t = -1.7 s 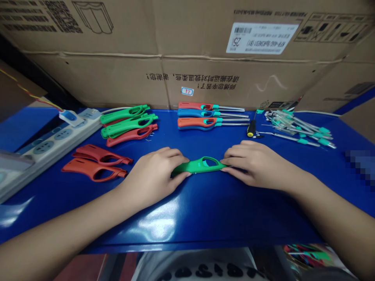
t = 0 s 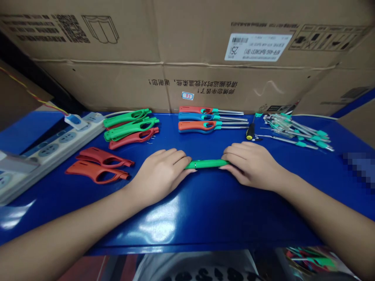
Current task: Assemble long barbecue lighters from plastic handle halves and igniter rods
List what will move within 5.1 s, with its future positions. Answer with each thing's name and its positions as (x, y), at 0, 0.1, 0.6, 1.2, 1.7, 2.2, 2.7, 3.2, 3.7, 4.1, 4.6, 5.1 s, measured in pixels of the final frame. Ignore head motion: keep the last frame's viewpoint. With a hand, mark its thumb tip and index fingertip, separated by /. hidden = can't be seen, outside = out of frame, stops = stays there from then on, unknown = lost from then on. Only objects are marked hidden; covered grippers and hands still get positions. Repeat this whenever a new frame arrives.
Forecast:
green barbecue lighter with metal rod: (205, 164) (205, 163) (205, 156) (202, 163) (202, 172) (203, 170) (204, 166) (196, 158) (201, 160) (201, 163) (199, 169) (201, 168)
left hand: (195, 170)/(190, 163) (195, 170)/(191, 162) (193, 166)/(190, 157) (199, 154)/(191, 177) (205, 162)/(203, 184) (201, 169)/(204, 183) (197, 176)/(200, 165) (191, 165)/(191, 158) (195, 170)/(196, 161) (196, 171)/(198, 165) (199, 175)/(191, 183) (199, 175)/(198, 169)
right hand: (221, 167)/(223, 163) (222, 165)/(224, 161) (228, 157)/(227, 154) (222, 165)/(217, 160) (224, 167)/(219, 165) (226, 161)/(220, 156) (221, 164)/(219, 158) (228, 153)/(226, 137) (227, 156)/(223, 150) (227, 160)/(220, 155) (222, 168)/(219, 165) (220, 168)/(219, 166)

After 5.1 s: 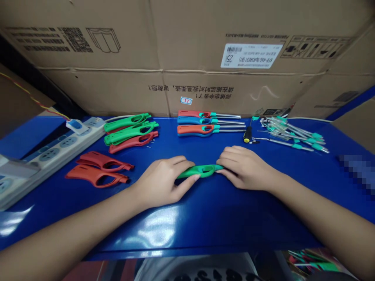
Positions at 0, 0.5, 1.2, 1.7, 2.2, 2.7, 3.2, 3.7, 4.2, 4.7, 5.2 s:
green barbecue lighter with metal rod: (199, 171) (203, 160) (209, 163) (207, 167) (204, 175) (205, 175) (213, 172) stops
black and yellow screwdriver: (248, 135) (248, 135) (247, 138) (242, 120) (162, 142) (168, 139) (208, 119) (213, 120) (217, 118) (215, 120) (212, 120)
left hand: (197, 178)/(196, 171) (183, 164)/(189, 158) (191, 167)/(195, 161) (194, 177)/(196, 164) (193, 184)/(199, 177) (195, 184)/(201, 171) (191, 162)/(186, 148) (190, 158)/(188, 157) (191, 160)/(190, 158) (192, 161)/(190, 161) (195, 166)/(194, 166)
right hand: (218, 171)/(218, 169) (226, 160)/(229, 158) (249, 141)/(241, 140) (243, 132)/(252, 118) (171, 148)/(166, 137) (173, 142)/(175, 133) (216, 101)/(217, 112) (220, 100)/(220, 110) (224, 97)/(225, 107) (221, 99)/(221, 108) (217, 104)/(216, 109)

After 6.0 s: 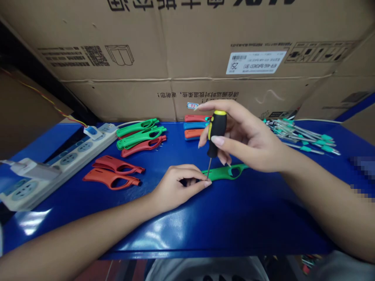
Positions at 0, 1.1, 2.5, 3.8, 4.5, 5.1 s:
black and yellow screwdriver: (216, 136) (212, 139) (209, 145) (218, 138) (220, 137) (215, 144)
left hand: (211, 184)/(211, 184) (207, 185)/(211, 171) (206, 184)/(204, 178) (207, 181)/(206, 173) (206, 178)/(208, 176) (206, 181)/(209, 180)
right hand: (213, 144)/(198, 113) (203, 150)/(201, 129) (200, 160)/(193, 136) (207, 149)/(205, 126) (208, 147)/(205, 124) (203, 156)/(195, 129)

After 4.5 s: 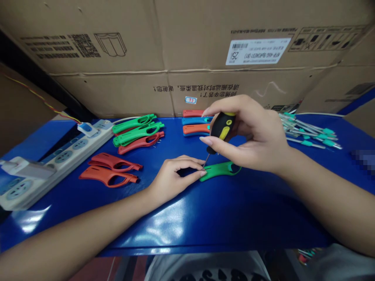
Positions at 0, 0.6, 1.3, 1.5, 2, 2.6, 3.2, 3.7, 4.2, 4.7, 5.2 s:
black and yellow screwdriver: (220, 131) (215, 139) (214, 140) (214, 140) (214, 141) (212, 143) (212, 142) (207, 140) (209, 143) (207, 144) (206, 144)
left hand: (205, 174)/(207, 172) (205, 177)/(209, 176) (208, 184)/(211, 167) (207, 183)/(211, 168) stops
right hand: (207, 142)/(204, 117) (202, 151)/(194, 123) (202, 147)/(197, 127) (202, 146)/(197, 126) (201, 148)/(195, 128) (201, 151)/(192, 133) (200, 151)/(192, 133) (208, 145)/(185, 121) (204, 149)/(186, 128) (206, 139)/(191, 122) (210, 144)/(183, 125)

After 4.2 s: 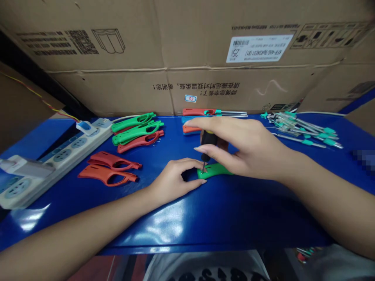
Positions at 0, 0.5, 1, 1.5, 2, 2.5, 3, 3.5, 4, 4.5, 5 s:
black and yellow screwdriver: (208, 142) (206, 144) (204, 144) (210, 142) (208, 141) (205, 142) (214, 151) (205, 139) (208, 140) (210, 142) (208, 139)
right hand: (203, 149)/(184, 127) (204, 138)/(189, 121) (209, 144)/(182, 124) (198, 152)/(190, 132) (202, 141)/(193, 119) (208, 143)/(183, 126) (204, 160)/(194, 139) (210, 139)/(185, 128) (201, 141)/(191, 129) (199, 148)/(190, 131) (209, 136)/(182, 124)

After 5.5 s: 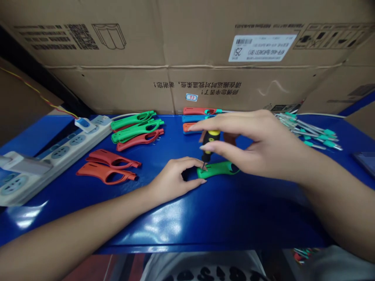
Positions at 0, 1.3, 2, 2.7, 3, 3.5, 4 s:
black and yellow screwdriver: (210, 143) (203, 145) (205, 146) (204, 154) (212, 147) (203, 155) (214, 137)
right hand: (204, 144)/(191, 129) (205, 140)/(185, 131) (205, 144)/(190, 134) (204, 152)/(188, 144) (201, 155)/(198, 139) (203, 162)/(189, 159) (203, 132)/(205, 130)

